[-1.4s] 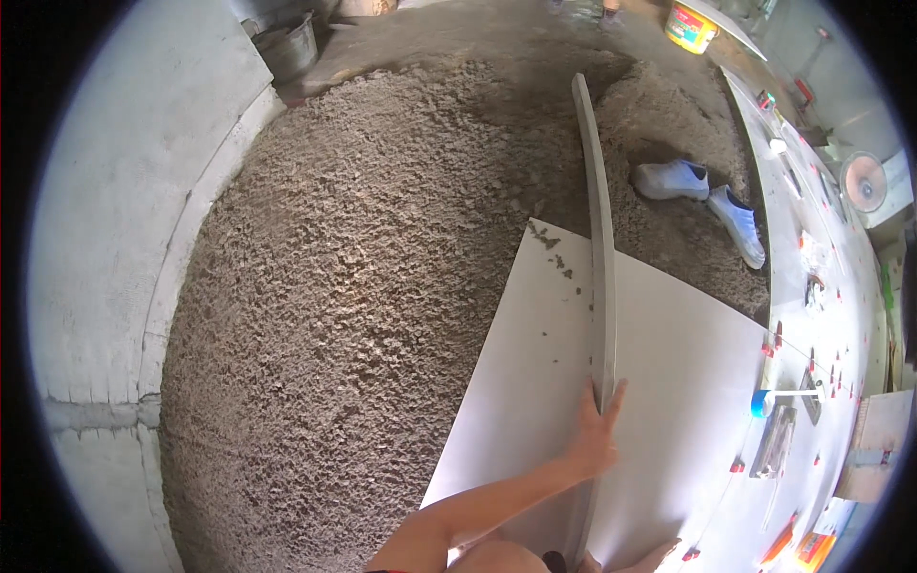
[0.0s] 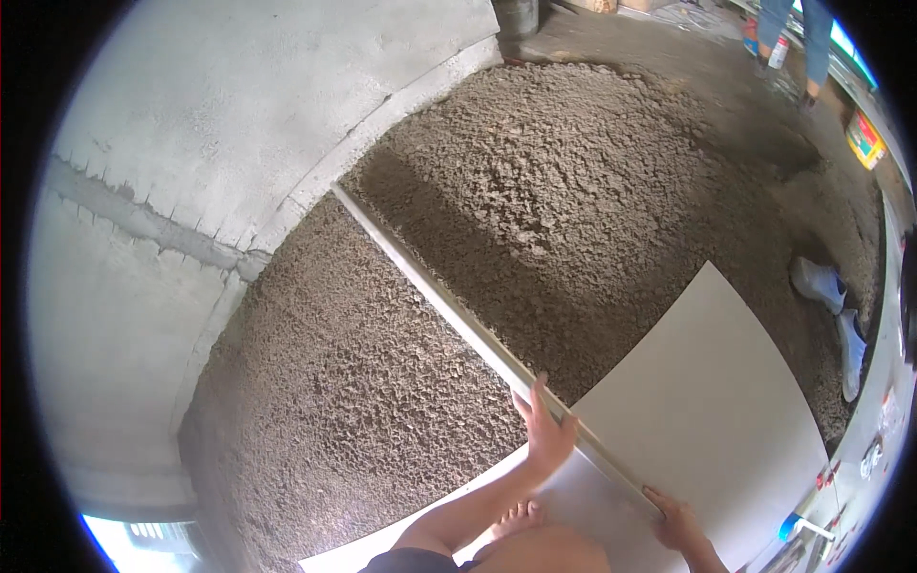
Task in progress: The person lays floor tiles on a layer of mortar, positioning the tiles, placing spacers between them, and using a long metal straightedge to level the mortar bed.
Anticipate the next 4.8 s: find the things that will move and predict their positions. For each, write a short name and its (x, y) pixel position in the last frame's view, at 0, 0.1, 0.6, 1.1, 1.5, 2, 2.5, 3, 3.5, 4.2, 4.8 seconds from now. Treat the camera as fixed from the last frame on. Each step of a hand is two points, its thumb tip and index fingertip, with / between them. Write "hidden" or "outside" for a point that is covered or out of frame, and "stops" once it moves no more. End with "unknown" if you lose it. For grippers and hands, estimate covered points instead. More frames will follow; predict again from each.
long metal straightedge: (496, 357) (499, 326) (554, 248) (586, 215) (658, 273) (586, 264) (679, 271) (648, 308) (750, 380) (625, 341) (483, 368)
left hand: (569, 415)/(541, 373) (561, 380)/(536, 335) (596, 302)/(582, 256) (612, 269)/(606, 224) (671, 372)/(680, 323) (616, 343)/(617, 293) (676, 350)/(693, 306) (667, 413)/(679, 362) (684, 521)/(717, 485) (623, 474)/(643, 430) (563, 462)/(541, 419)
right hand: (651, 522)/(649, 490) (642, 504)/(640, 467) (654, 461)/(658, 428) (640, 440)/(647, 416) (629, 526)/(640, 523) (619, 508)/(635, 473) (607, 507)/(625, 494) (612, 558)/(635, 531) outside outside (635, 547)/(633, 525)

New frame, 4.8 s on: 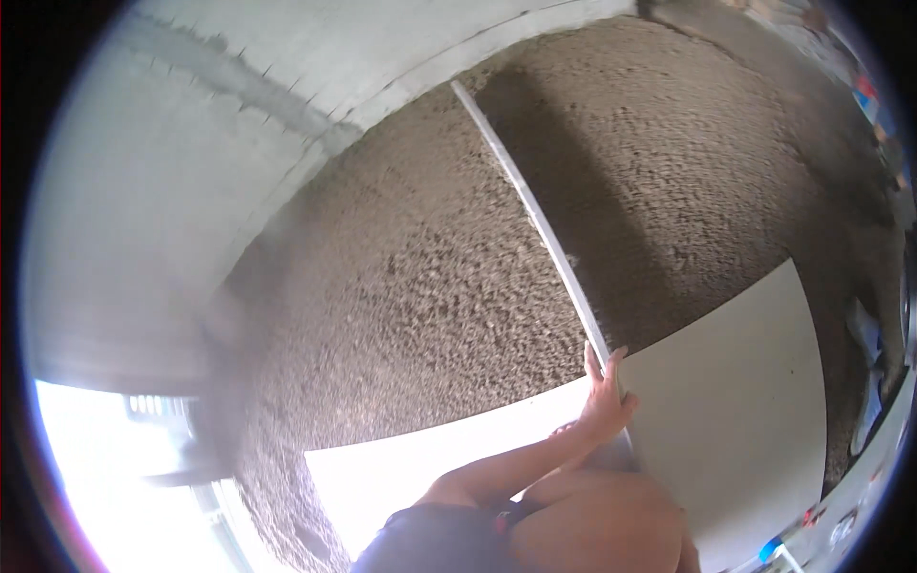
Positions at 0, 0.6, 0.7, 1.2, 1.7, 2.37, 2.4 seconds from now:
long metal straightedge: (573, 288) (497, 370) (486, 388) (424, 447) (465, 401) (605, 265) (606, 263)
left hand: (630, 399)/(621, 350) (611, 421)/(588, 397) (595, 431)/(572, 408) (473, 449)/(452, 447) (572, 439)/(561, 420) (685, 381)/(678, 354) (678, 373)/(671, 343)
right hand: (655, 511)/(658, 488) (741, 422)/(721, 408) (732, 412)/(712, 400) (626, 412)/(614, 398) (721, 440)/(712, 420) (750, 481)/(753, 456) (749, 476)/(753, 452)

